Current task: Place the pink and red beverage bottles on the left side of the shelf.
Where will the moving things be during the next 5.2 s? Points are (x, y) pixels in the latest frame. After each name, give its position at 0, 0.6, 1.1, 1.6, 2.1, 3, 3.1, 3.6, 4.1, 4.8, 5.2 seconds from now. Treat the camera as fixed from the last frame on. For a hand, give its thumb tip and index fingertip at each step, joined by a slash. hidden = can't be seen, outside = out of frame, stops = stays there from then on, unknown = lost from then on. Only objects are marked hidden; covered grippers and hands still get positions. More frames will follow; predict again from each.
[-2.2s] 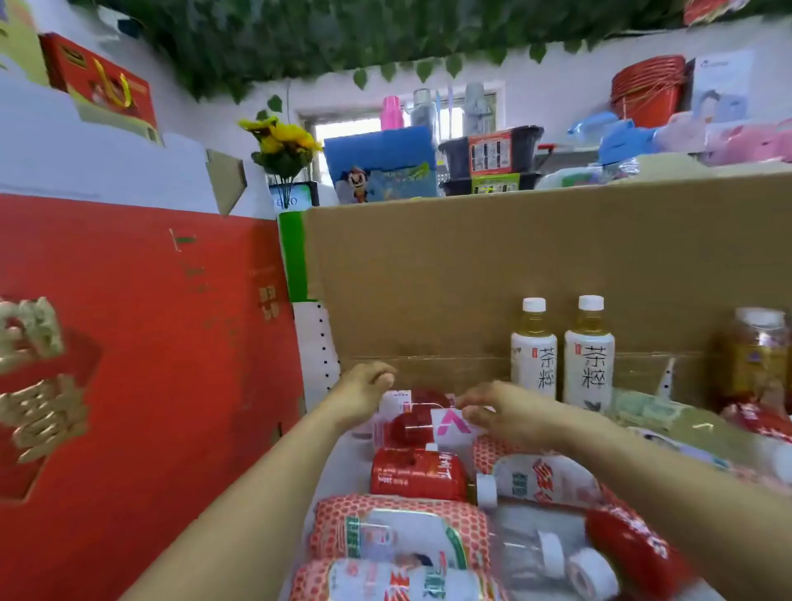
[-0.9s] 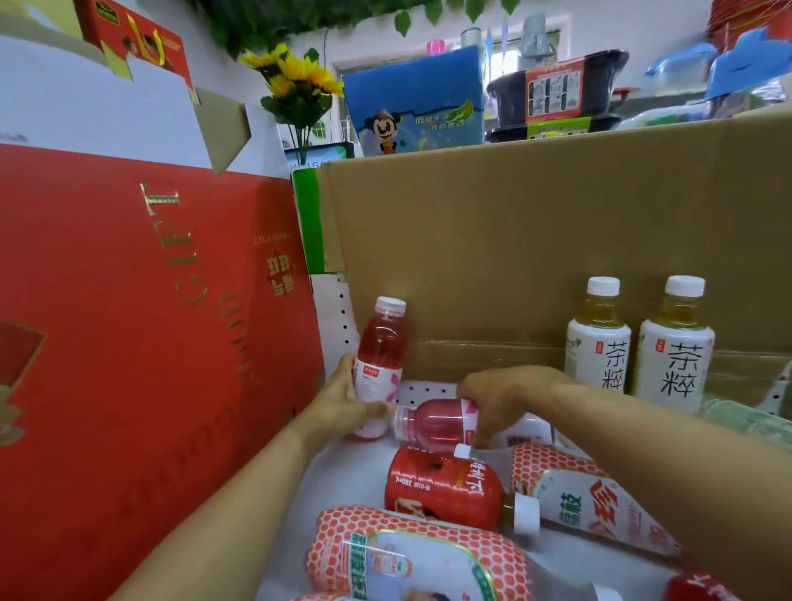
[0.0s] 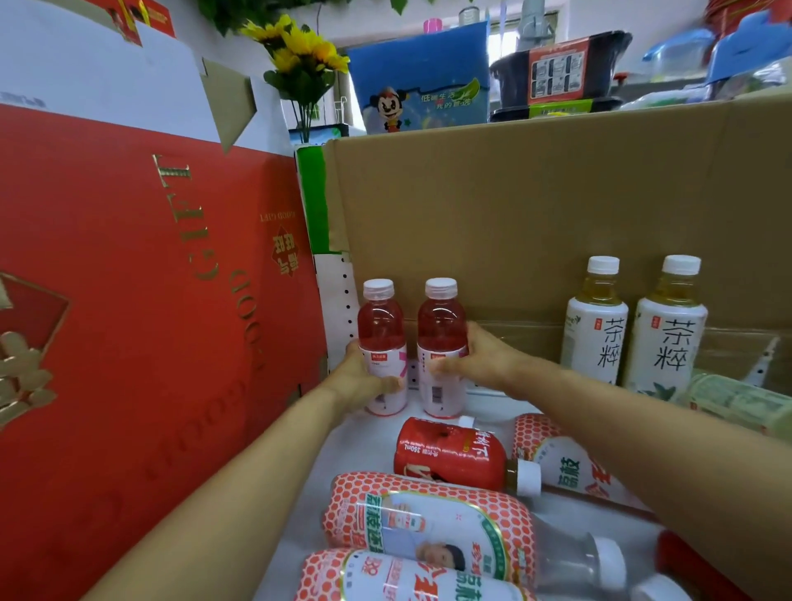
small red juice bottle: (460, 457) (463, 455) (460, 451) (431, 396) (432, 425) (432, 425) (432, 425) (432, 425) (432, 425) (432, 425) hidden
lychee soda bottle: (575, 465) (596, 457) (528, 365) (527, 366) (535, 350) stops
lychee soda bottle: (458, 533) (458, 533) (458, 533) (458, 533) (458, 533) (536, 455) (533, 442) (508, 437) (474, 415) stops
lychee soda bottle: (415, 580) (415, 580) (415, 580) (415, 580) (415, 580) outside outside (406, 452) (385, 413) (381, 420) (381, 420)
small red juice bottle: (693, 573) (693, 573) (693, 573) (693, 573) (693, 573) (693, 573) (693, 573) (693, 573) (693, 573) (757, 582) (681, 540)
lychee soda bottle: hidden hidden hidden hidden hidden (782, 504) (782, 504) (782, 504) (782, 504) outside outside
left hand: (404, 386)/(374, 344) (475, 472)/(471, 425) (449, 476)/(458, 417) (449, 439)/(437, 363) (447, 450)/(420, 384) outside/(465, 536) outside/(458, 524) (429, 573)/(394, 458) (427, 460)/(384, 398) outside/(687, 564) (697, 456)/(694, 423)
right hand: (429, 370)/(430, 341) (566, 496)/(560, 439) (503, 382)/(528, 345) (520, 371)/(529, 360) (531, 441)/(529, 427) (576, 380)/(593, 378) (547, 353)/(557, 351) (490, 346)/(503, 342) (455, 481)/(479, 415) outside (734, 515)/(746, 497)

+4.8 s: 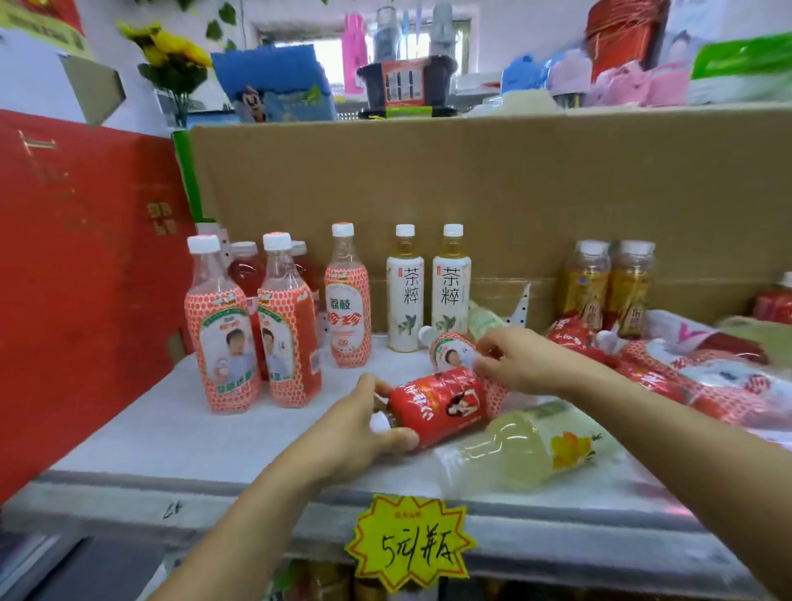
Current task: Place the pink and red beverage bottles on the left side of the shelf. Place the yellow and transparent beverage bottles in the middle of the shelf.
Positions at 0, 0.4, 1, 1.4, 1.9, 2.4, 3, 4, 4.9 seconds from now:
small red juice bottle: (436, 408) (394, 385) (383, 351) (386, 344) (391, 342) (391, 342) (391, 342) (391, 342) hidden
lychee soda bottle: (468, 366) (475, 377) (432, 315) (427, 311) (435, 302) stops
pale yellow C100 bottle: (526, 449) (526, 449) (526, 449) (526, 449) (488, 419) (437, 348) (420, 343) stops
pale yellow C100 bottle: (486, 322) (486, 322) (486, 322) (486, 322) (486, 322) (504, 333) (509, 320) (555, 296) (555, 296)
small red juice bottle: (628, 387) (628, 387) (628, 387) (628, 387) (628, 387) (628, 387) (628, 387) (633, 402) (520, 382)
small red juice bottle: (572, 337) (572, 337) (572, 337) (572, 337) (572, 337) (572, 337) (572, 337) (572, 337) (540, 352)
left hand: (422, 436)/(397, 401) (397, 334)/(404, 317) (380, 348)/(388, 285) (397, 351)/(381, 294) (428, 351)/(438, 355) (456, 292)/(440, 280) (441, 290)/(420, 272) (625, 409)/(653, 348) (559, 396)/(511, 346)
right hand: (467, 358)/(479, 370) (438, 377)/(457, 371) (414, 327)/(430, 295) (429, 337)/(433, 300) (505, 452)/(482, 399) (495, 389)/(492, 344) (510, 286)/(522, 266) (676, 352)/(651, 330) (548, 361)/(511, 330)

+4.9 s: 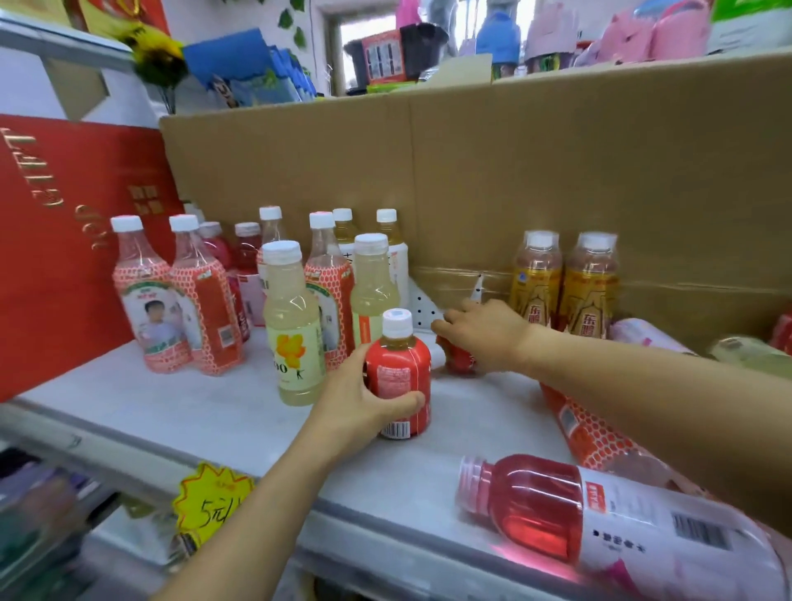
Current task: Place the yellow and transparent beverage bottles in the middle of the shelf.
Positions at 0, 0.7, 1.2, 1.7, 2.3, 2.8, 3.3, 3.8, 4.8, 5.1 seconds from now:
small red juice bottle: (398, 379) (372, 370) stops
small red juice bottle: (455, 352) (436, 344) (414, 356) (414, 356) (414, 356) (414, 356) (414, 356) (414, 356) hidden hidden
pink vitamin water bottle: (619, 527) (619, 527) (600, 524) (492, 389) (471, 345) (461, 327) stops
lychee soda bottle: (600, 434) (600, 434) (600, 434) (600, 434) (568, 421) (536, 354) (537, 334) (525, 326) stops
lychee soda bottle: (686, 445) (686, 445) (686, 445) (686, 445) (686, 445) (686, 445) (639, 442) (645, 429) (628, 340) (618, 324)
pink vitamin water bottle: (646, 337) (646, 337) (646, 337) (646, 337) (646, 337) (646, 337) (646, 337) (646, 337) (755, 330) (706, 312)
left hand: (425, 399)/(396, 341) (401, 384)/(369, 341) (449, 372)/(433, 347) (540, 407)/(491, 318) (509, 359)/(456, 288) (476, 344)/(441, 277) (575, 385)/(501, 291) (707, 404)/(661, 399) (667, 366)/(594, 294) (653, 345)/(583, 278)
right hand: (471, 362)/(438, 325) (426, 360)/(444, 322) (459, 489)/(482, 470) (533, 294)/(541, 289) (517, 397)/(549, 379) (493, 376)/(542, 331) (639, 495)/(706, 440) (634, 484)/(694, 439) (736, 293)/(760, 273) (678, 253)/(661, 231)

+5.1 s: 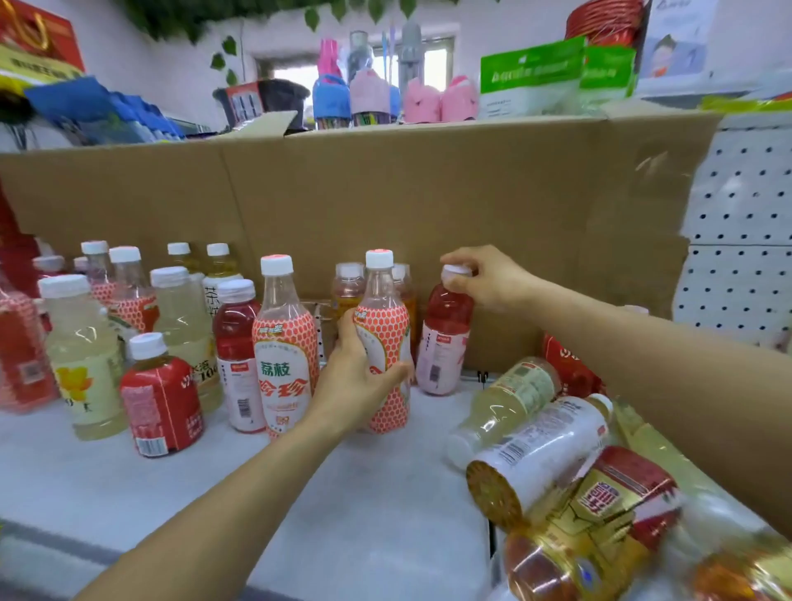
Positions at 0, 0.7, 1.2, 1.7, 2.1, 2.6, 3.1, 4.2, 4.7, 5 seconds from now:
lychee soda bottle: (382, 344) (379, 283) stops
pink vitamin water bottle: (445, 331) (454, 348) stops
pale yellow C100 bottle: (505, 406) (510, 403) (503, 389) (481, 349) (481, 360) (504, 332) stops
white-label tea bottle: (540, 456) (540, 456) (545, 449) (541, 390) (555, 361) (549, 338) stops
gold and red energy drink bottle: (594, 527) (594, 527) (594, 527) (594, 527) (594, 527) (594, 527) (571, 521) (397, 400) (402, 405) (402, 405)
gold and red energy drink bottle: (742, 576) (742, 576) (742, 576) (742, 576) (742, 576) (742, 576) (768, 599) (516, 425) (519, 411) (519, 411)
left hand: (409, 362)/(360, 304) (477, 406)/(463, 407) (470, 380)/(457, 368) (502, 300)/(508, 264) (501, 297)/(505, 254) (588, 473)/(560, 394) (573, 597)/(519, 495) (424, 379)/(399, 288) (617, 525)/(600, 411) (643, 485)/(629, 422)
right hand: (444, 281)/(441, 262) (580, 377)/(528, 373) (616, 440)/(584, 416) (587, 323)/(587, 316) (540, 284)/(551, 285) (617, 430)/(586, 379) outside/(697, 537) (487, 414)/(510, 370) (640, 556)/(622, 486) outside

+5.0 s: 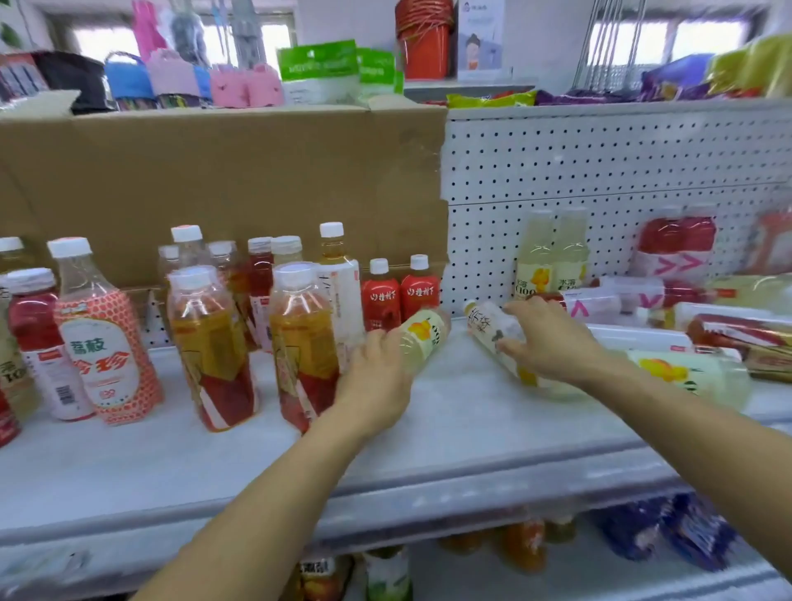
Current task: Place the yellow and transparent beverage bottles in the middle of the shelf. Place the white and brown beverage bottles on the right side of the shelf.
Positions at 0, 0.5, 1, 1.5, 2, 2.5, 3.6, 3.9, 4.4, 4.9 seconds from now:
pale yellow C100 bottle: (418, 338) (449, 310) (443, 308) (422, 299) (465, 274) stops
white-label tea bottle: (505, 338) (497, 347) (492, 299) (463, 290) (463, 283) stops
pale yellow C100 bottle: (668, 375) (668, 375) (668, 375) (668, 375) (659, 373) (568, 324) (478, 316) (460, 313) stops
white-label tea bottle: (643, 340) (643, 340) (643, 340) (642, 336) (640, 333) (647, 349) (569, 290) (562, 283) (527, 278) (542, 272)
pink vitamin water bottle: (582, 305) (582, 305) (582, 305) (582, 305) (582, 305) (582, 305) (582, 305) (559, 311) (592, 276) (585, 285)
left hand: (404, 371)/(399, 333) (445, 282)/(420, 260) (458, 276)/(444, 229) (430, 271)/(424, 217) (608, 395)/(587, 353) (534, 279)/(513, 259) (507, 256)/(484, 213) (571, 325)/(516, 265) (539, 319)/(503, 301) (568, 325)/(527, 275)
right hand: (497, 343)/(505, 311) (470, 344)/(484, 320) (481, 312)/(481, 288) (462, 319)/(464, 289) (630, 340)/(604, 324) (670, 389)/(618, 334) (548, 263)/(527, 249) (576, 328)/(547, 293) (578, 286)/(586, 253) (591, 298)/(591, 269)

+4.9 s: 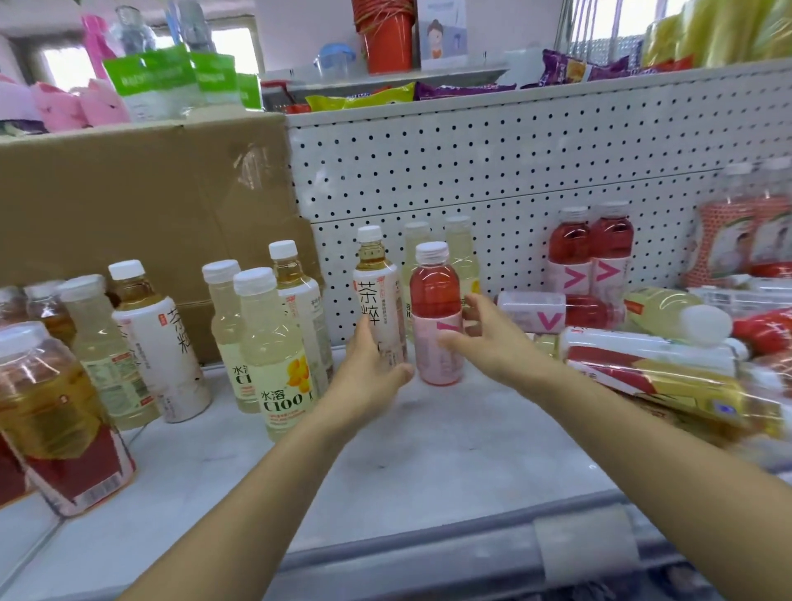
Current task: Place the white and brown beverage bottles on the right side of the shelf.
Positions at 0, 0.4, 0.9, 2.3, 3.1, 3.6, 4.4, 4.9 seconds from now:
white-label tea bottle: (379, 304) (393, 275) stops
pink vitamin water bottle: (437, 315) (441, 265) stops
gold and red energy drink bottle: (668, 394) (661, 399) (700, 359) (460, 344) stops
white-label tea bottle: (643, 348) (643, 348) hidden (527, 316) (503, 306) stops
pink vitamin water bottle: (557, 312) (557, 312) (557, 312) (557, 312) (571, 311) (566, 287) (571, 285) (662, 280)
pale yellow C100 bottle: (674, 315) (674, 315) (674, 315) (674, 315) (674, 315) (674, 315) (639, 275) (706, 266)
left hand: (416, 365)/(377, 304) (628, 411)/(615, 324) (684, 407)/(648, 339) (498, 341)/(426, 299) (615, 314)/(587, 265) (598, 294)/(557, 270) (581, 287)/(542, 275) (759, 321)/(714, 342)
right hand: (432, 335)/(448, 295) (652, 377)/(651, 341) (767, 344)/(751, 336) (522, 362)/(521, 322) (591, 338)/(584, 308) (687, 292)/(641, 275) (630, 298)/(606, 279) (791, 321)/(763, 316)

